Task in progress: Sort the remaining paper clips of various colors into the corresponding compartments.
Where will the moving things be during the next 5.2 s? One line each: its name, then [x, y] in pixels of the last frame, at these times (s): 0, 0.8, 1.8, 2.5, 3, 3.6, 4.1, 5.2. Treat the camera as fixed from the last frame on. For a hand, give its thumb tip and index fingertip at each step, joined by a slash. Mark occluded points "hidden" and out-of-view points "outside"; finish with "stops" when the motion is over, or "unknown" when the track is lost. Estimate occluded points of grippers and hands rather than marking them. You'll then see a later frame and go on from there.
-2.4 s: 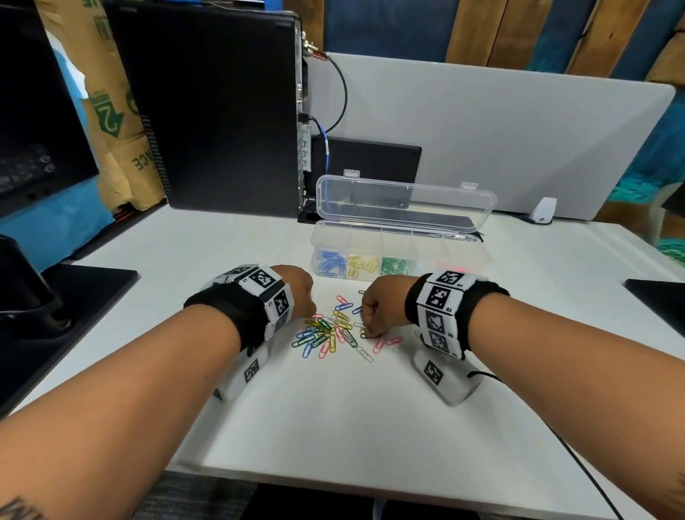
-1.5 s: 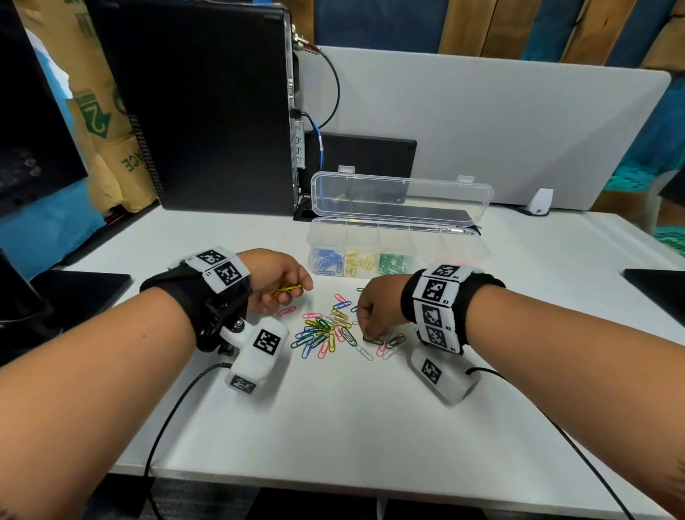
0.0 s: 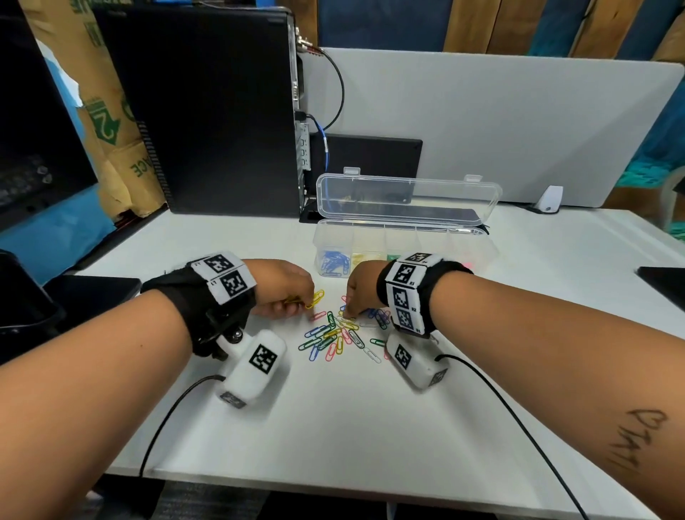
bunch of yellow paper clips: [311, 300] [318, 278] hidden hidden hidden hidden hidden hidden
yellow paper clip: [348, 323] hidden [380, 224] hidden hidden hidden hidden hidden
left hand: [304, 304]/[305, 303] [310, 276]/[329, 275] [372, 223]/[374, 226] [347, 298]/[360, 293] [377, 292]/[385, 287] [369, 299]/[374, 303] [372, 301]/[365, 296] [364, 318]/[362, 317]
right hand: [341, 312]/[357, 302] [360, 284]/[370, 279] [385, 225]/[380, 225] [426, 332]/[428, 328] [425, 335]/[412, 329] [422, 341]/[423, 336] [446, 305]/[442, 312] [431, 324]/[438, 325]

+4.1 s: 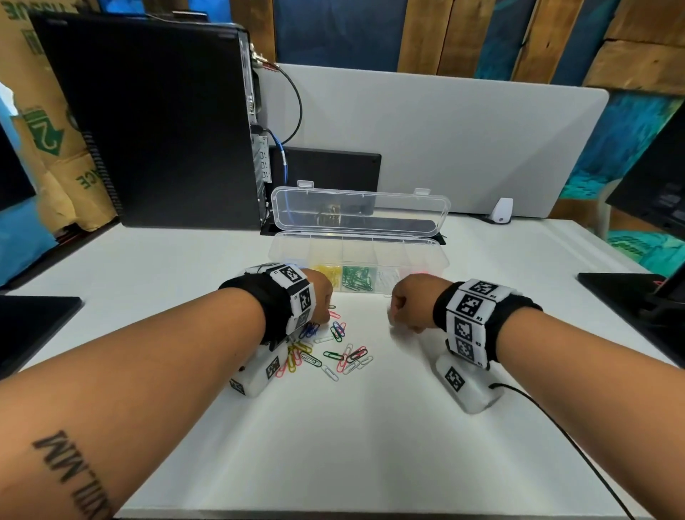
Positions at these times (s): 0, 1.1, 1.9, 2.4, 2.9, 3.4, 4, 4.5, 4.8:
bunch of white paper clips: hidden hidden hidden hidden hidden [298, 330] [302, 338] [303, 342] [303, 345]
bunch of white paper clips: hidden hidden [381, 335] [401, 338] hidden hidden [400, 337] hidden hidden
left hand: [327, 314]/[322, 308] [318, 331]/[317, 330] [320, 340]/[323, 341] [320, 342]/[322, 340] [304, 311]/[302, 305] [307, 341]/[310, 346] [307, 350]/[305, 355] [304, 337]/[315, 333] [312, 343]/[322, 352]
right hand: [399, 315]/[396, 322] [386, 334]/[392, 335] [386, 365]/[392, 360] [390, 332]/[379, 344] [347, 351]/[338, 344] [359, 357]/[364, 355] [395, 334]/[382, 347] [366, 372]/[369, 366] [359, 375]/[358, 364]

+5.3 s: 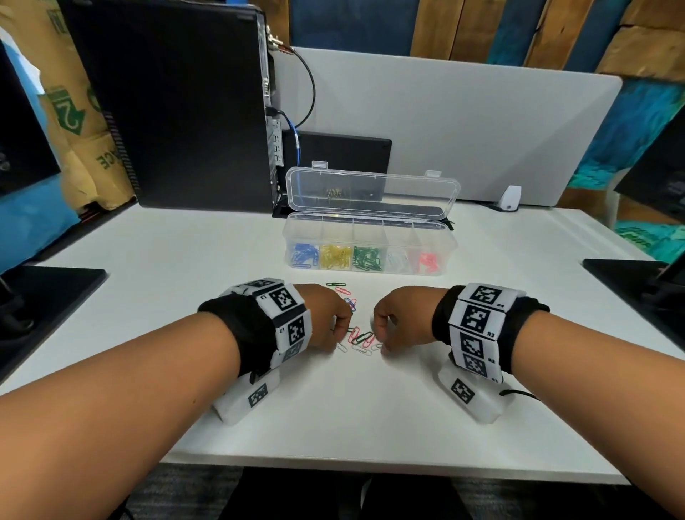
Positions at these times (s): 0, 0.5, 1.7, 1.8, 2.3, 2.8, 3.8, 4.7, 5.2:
bunch of white paper clips: hidden hidden [281, 281] [278, 286] [299, 297] [296, 297] [261, 280] hidden hidden
bunch of white paper clips: hidden hidden [399, 325] [398, 325] [363, 329] [370, 323] [362, 296] [338, 299] [324, 301]
left hand: [336, 341]/[342, 339] [338, 342]/[345, 336] [281, 278]/[309, 278] [283, 279]/[305, 284] [305, 305]/[312, 304] [303, 311]/[308, 303] [273, 277]/[272, 280] [294, 334]/[279, 322] [288, 338]/[284, 336]
right hand: [378, 346]/[378, 338] [375, 353]/[376, 343] [392, 314]/[390, 318] [386, 313]/[383, 323] [352, 352]/[355, 343] [352, 351]/[366, 338] [347, 299]/[334, 294] [326, 318]/[326, 308] [320, 318]/[317, 312]

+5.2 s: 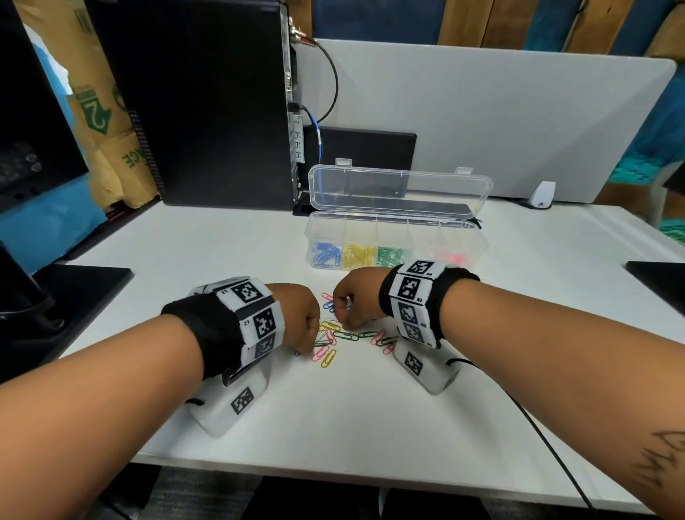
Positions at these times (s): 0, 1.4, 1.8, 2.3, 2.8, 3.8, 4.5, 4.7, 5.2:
left hand: [311, 342]/[307, 341] [369, 271]/[362, 266] [426, 230]/[415, 225] [426, 230]/[427, 231] [418, 222]/[426, 224] [386, 330]/[388, 325] [366, 312]/[359, 310] [351, 299]/[337, 297] [306, 304]/[326, 306]
right hand: [344, 321]/[341, 316] [416, 252]/[435, 243] [427, 228]/[443, 226] [431, 224]/[434, 217] [447, 225]/[442, 225] [392, 311]/[385, 301] [387, 325]/[388, 316] [388, 326]/[398, 325] [382, 320]/[378, 309]

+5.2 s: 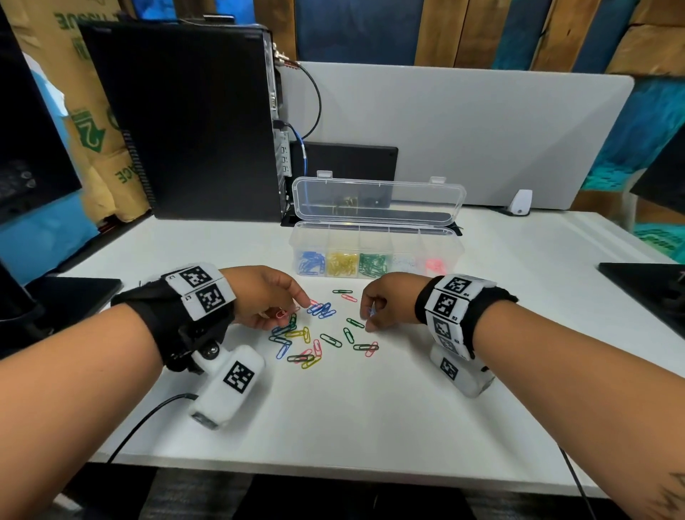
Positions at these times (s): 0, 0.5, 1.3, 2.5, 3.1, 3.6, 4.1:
left hand: [288, 308]/[307, 310] [312, 337]/[314, 337] [308, 318]/[301, 314] [300, 290]/[284, 296] [284, 305]/[271, 296] [298, 309]/[281, 302] [303, 304]/[292, 298]
right hand: [363, 323]/[360, 312] [358, 331]/[358, 312] [366, 308]/[368, 311] [344, 297]/[358, 293] [343, 303]/[351, 298] [346, 303]/[351, 300] [331, 292]/[325, 296]

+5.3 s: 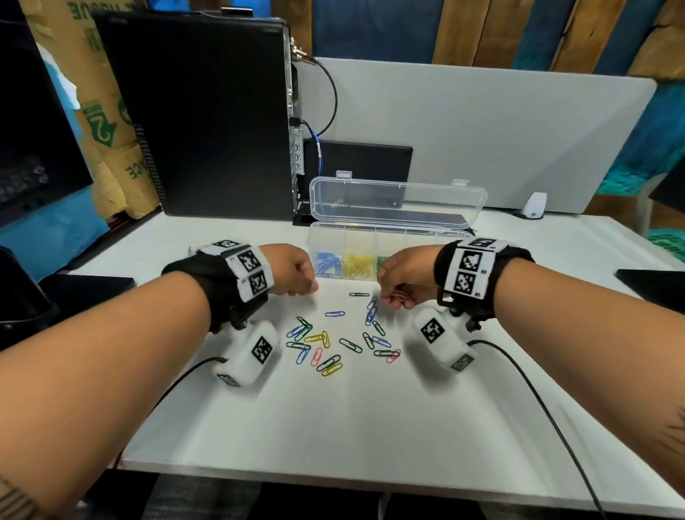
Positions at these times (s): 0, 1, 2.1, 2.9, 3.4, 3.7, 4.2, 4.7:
bunch of pink paper clips: [400, 295] hidden [428, 293] hidden hidden hidden hidden hidden
left hand: [315, 286]/[311, 288] [329, 335]/[306, 339] [353, 313]/[347, 314] unknown
right hand: [386, 296]/[386, 290] [394, 354]/[392, 352] [436, 300]/[434, 290] [472, 231]/[474, 225] [470, 235]/[466, 232] [455, 232]/[442, 236] [364, 347]/[346, 348] [341, 374]/[341, 371]

